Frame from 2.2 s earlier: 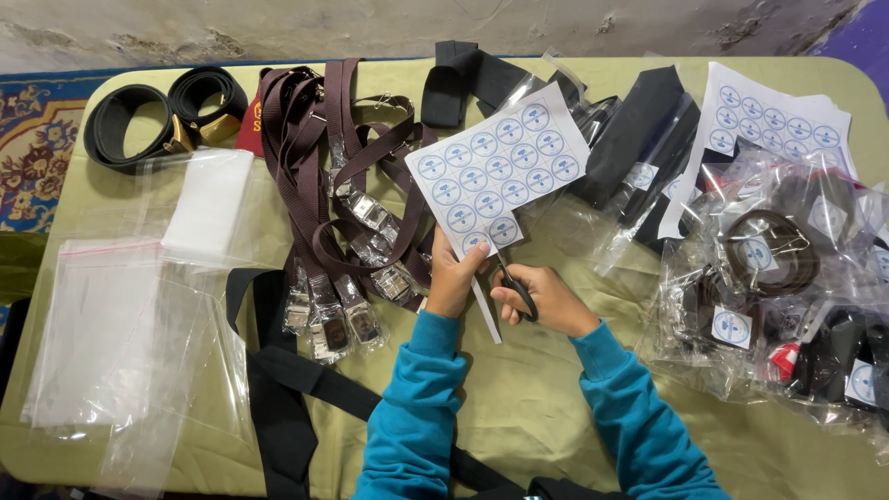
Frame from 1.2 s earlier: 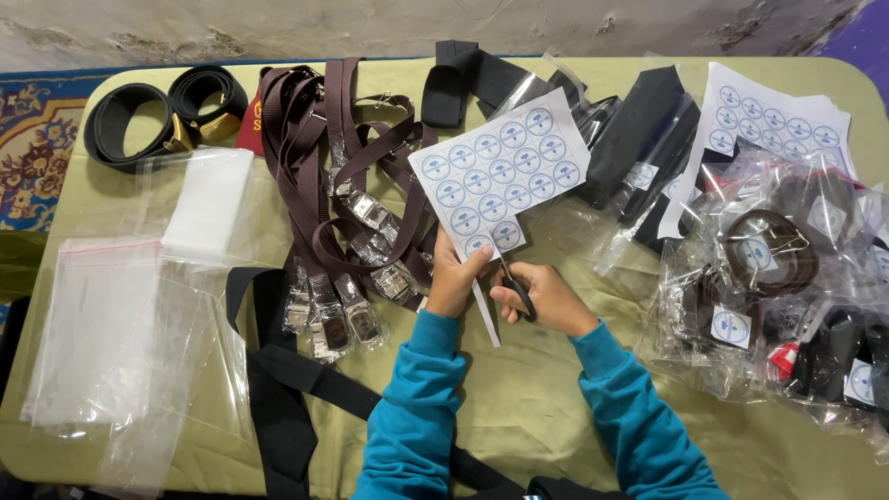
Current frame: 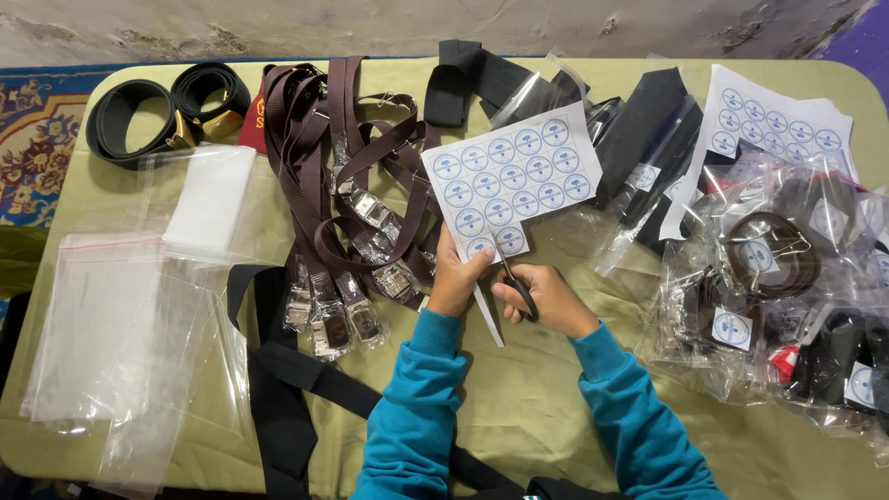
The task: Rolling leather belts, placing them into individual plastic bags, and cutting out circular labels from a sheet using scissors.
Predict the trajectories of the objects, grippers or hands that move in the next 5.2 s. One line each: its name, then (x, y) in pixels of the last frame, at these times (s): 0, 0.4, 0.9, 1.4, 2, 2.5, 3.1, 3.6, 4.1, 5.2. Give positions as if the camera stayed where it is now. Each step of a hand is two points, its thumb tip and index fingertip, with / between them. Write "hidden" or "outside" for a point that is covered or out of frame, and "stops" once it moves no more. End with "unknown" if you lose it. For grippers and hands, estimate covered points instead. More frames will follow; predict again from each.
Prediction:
white sheet of blue circular labels: (510, 176) (510, 176) (512, 178) (514, 184) (562, 280) (580, 288) (546, 286) (528, 274) (535, 274) (536, 274)
black-handled scissors: (511, 279) (511, 279) (513, 280) (550, 298) (646, 238) (656, 260) (642, 270) (533, 347) (540, 348) (540, 346)
left hand: (490, 250)/(471, 215) (494, 251)/(474, 218) (495, 250)/(474, 216) (488, 244)/(471, 212) (497, 307)/(527, 260) (489, 290)/(504, 213) (497, 287)/(490, 262) (481, 300)/(484, 281) (485, 311)/(493, 301) (489, 316)/(496, 310)
right hand: (497, 290)/(498, 288) (497, 291)/(498, 286) (498, 289)/(500, 286) (544, 320)/(544, 308) (604, 258)/(626, 214) (606, 257)/(625, 232) (589, 281)/(625, 232) (535, 359)/(515, 339) (541, 368)/(524, 343) (541, 364)/(528, 344)

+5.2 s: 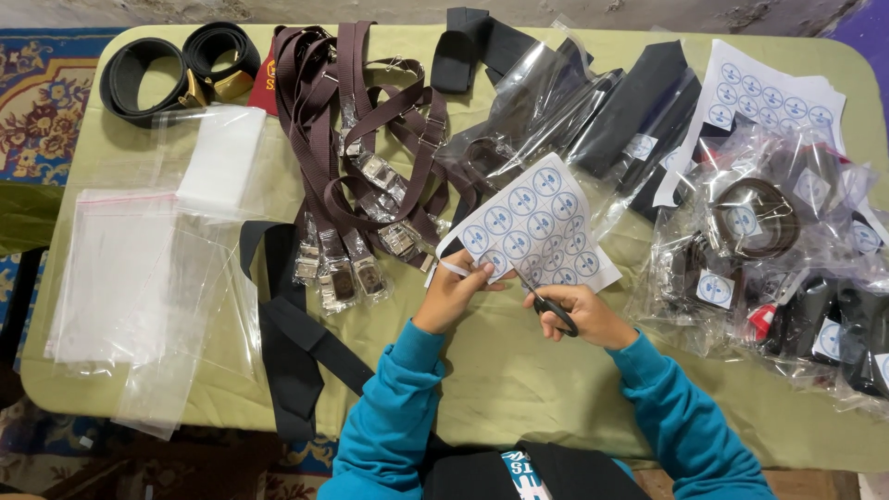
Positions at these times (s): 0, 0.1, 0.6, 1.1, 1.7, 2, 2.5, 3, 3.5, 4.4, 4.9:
white sheet of blue circular labels: (539, 226) (537, 226) (541, 232) (540, 232) (543, 235) (544, 237) (542, 236) (538, 240) stops
left hand: (493, 265)/(499, 261) (494, 265)/(501, 261) (495, 272)/(503, 272) (495, 273)/(504, 274) (498, 281)/(506, 283) (496, 281)/(502, 285) (505, 274)/(507, 283) (500, 273)/(490, 261) (504, 283)/(493, 266) (504, 283)/(494, 260) (507, 286)/(495, 271)

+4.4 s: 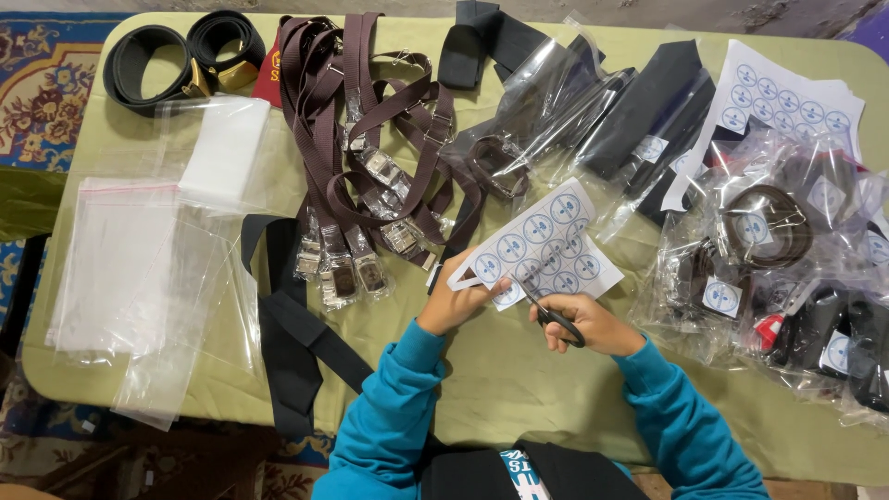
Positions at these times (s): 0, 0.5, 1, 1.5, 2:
left hand: (508, 284)/(499, 261) (511, 287)/(500, 271) (513, 291)/(500, 279) stops

